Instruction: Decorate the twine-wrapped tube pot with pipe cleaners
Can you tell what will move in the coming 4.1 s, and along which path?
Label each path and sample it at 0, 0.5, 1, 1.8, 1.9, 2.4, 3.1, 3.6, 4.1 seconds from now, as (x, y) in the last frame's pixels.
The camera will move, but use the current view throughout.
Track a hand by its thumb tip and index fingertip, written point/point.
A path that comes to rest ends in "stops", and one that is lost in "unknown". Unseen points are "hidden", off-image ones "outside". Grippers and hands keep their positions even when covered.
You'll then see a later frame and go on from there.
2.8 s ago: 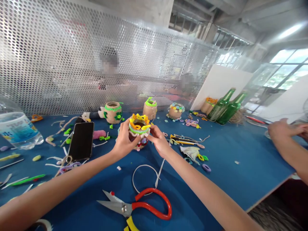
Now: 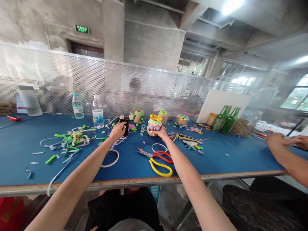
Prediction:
twine-wrapped pot with yellow crown and pink decorations: (154, 126) (142, 123) (146, 124) (148, 125) (148, 125) (154, 122) (135, 113) (139, 114) (142, 115)
left hand: (129, 126)/(128, 123) (133, 119)/(143, 123) (142, 128)/(144, 128) (142, 129)/(140, 128) (142, 129)/(141, 128) (139, 125)/(134, 118) (128, 117)/(132, 118) (129, 119)/(136, 119) (131, 120)/(137, 120)
right hand: (153, 126)/(155, 124) (145, 119)/(141, 120) (148, 121)/(145, 124) (152, 119)/(146, 124) (153, 120)/(146, 125) (158, 117)/(153, 120) (145, 119)/(145, 118) (144, 120)/(148, 122) (143, 124)/(143, 116)

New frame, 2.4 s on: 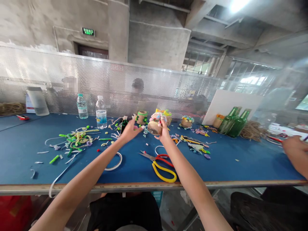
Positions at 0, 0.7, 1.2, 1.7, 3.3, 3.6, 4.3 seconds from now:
twine-wrapped pot with yellow crown and pink decorations: (157, 123) (138, 114) (142, 115) (145, 116) (147, 115) (149, 120) (156, 129)
left hand: (141, 126)/(137, 120) (131, 118)/(135, 119) (132, 120)/(139, 120) (133, 121)/(139, 121) (139, 122)/(144, 121) (145, 129)/(145, 126) (141, 129)/(135, 119)
right hand: (161, 118)/(156, 122) (148, 120)/(148, 119) (147, 122)/(151, 124) (146, 126)/(146, 117) (150, 126)/(147, 122) (156, 123)/(150, 119) (157, 131)/(160, 121)

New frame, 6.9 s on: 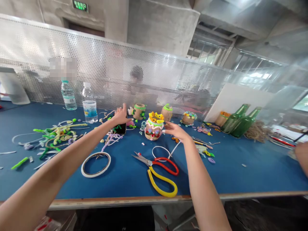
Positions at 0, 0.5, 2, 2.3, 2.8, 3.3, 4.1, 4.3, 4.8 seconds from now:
short pale yellow pipe cleaner: hidden hidden hidden hidden hidden hidden (191, 129) (184, 132) hidden
left hand: (135, 124)/(130, 109) (132, 122)/(114, 112) (96, 125)/(99, 125) (96, 125)/(99, 127) (101, 155)/(105, 157) (105, 145)/(109, 146) (77, 131)/(81, 130) (86, 132)/(90, 129) (68, 141)/(71, 137)

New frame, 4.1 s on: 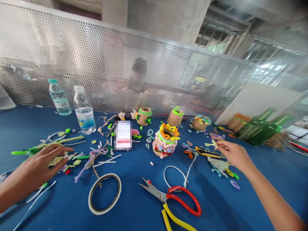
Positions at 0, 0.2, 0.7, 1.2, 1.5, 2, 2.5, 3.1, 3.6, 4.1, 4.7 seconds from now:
short pale yellow pipe cleaner: (211, 144) (205, 152) hidden hidden hidden hidden hidden hidden hidden hidden hidden
long pale yellow pipe cleaner with green tangle: (69, 140) (69, 140) (69, 140) (67, 142) (64, 123) (98, 127) (91, 141) (103, 148) (99, 148) (95, 144) hidden
short green pipe cleaner: hidden hidden hidden hidden hidden hidden hidden hidden hidden (70, 135) (141, 163)
left hand: (67, 157)/(74, 151) (78, 160)/(84, 153) (57, 169)/(62, 158) (65, 142)/(66, 139) (64, 121)/(67, 122) (96, 120)/(97, 119) (82, 132)/(81, 133) (57, 155)/(64, 148) (78, 154)/(81, 152) (72, 137)/(78, 137) (111, 155)/(117, 149)
right hand: (213, 146)/(214, 147) (208, 148)/(208, 152) (216, 153)/(217, 153) (187, 153)/(186, 150) (172, 166)/(169, 165) (104, 158)/(111, 136) (100, 150)/(105, 160) (105, 160)/(106, 159) (103, 166)/(101, 155) (89, 154)/(92, 142) (145, 162)/(144, 159)

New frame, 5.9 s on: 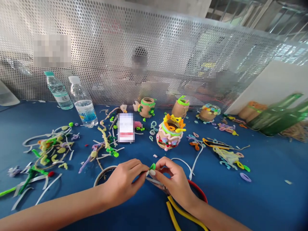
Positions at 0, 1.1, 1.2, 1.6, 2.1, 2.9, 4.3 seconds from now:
left hand: (146, 172)/(150, 173) (143, 173)/(149, 168) (142, 174)/(148, 171) (143, 179)/(148, 175) (146, 174)/(146, 173) (142, 166)/(152, 163) (140, 175)/(150, 172)
right hand: (152, 169)/(156, 172) (153, 170)/(148, 162) (152, 170)/(149, 159) (153, 171)/(146, 164) (153, 172)/(147, 163) (149, 172)/(145, 163) (148, 182)/(147, 167)

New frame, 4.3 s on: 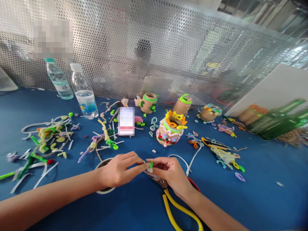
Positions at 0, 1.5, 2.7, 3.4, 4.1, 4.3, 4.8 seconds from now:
short green pipe cleaner: (151, 165) (150, 167) (151, 169) (149, 171) (149, 168) (149, 165) (150, 163)
left hand: (139, 168)/(149, 166) (143, 167)/(147, 165) (145, 173)/(148, 170) (145, 169)/(151, 166) (146, 164)/(150, 166) (145, 163)/(150, 163) (142, 166)/(146, 163)
right hand: (147, 175)/(146, 161) (148, 172)/(148, 169) (145, 174)/(151, 172) (148, 168)/(148, 172) (148, 168)/(148, 173) (150, 166)/(146, 168) (149, 163)/(149, 165)

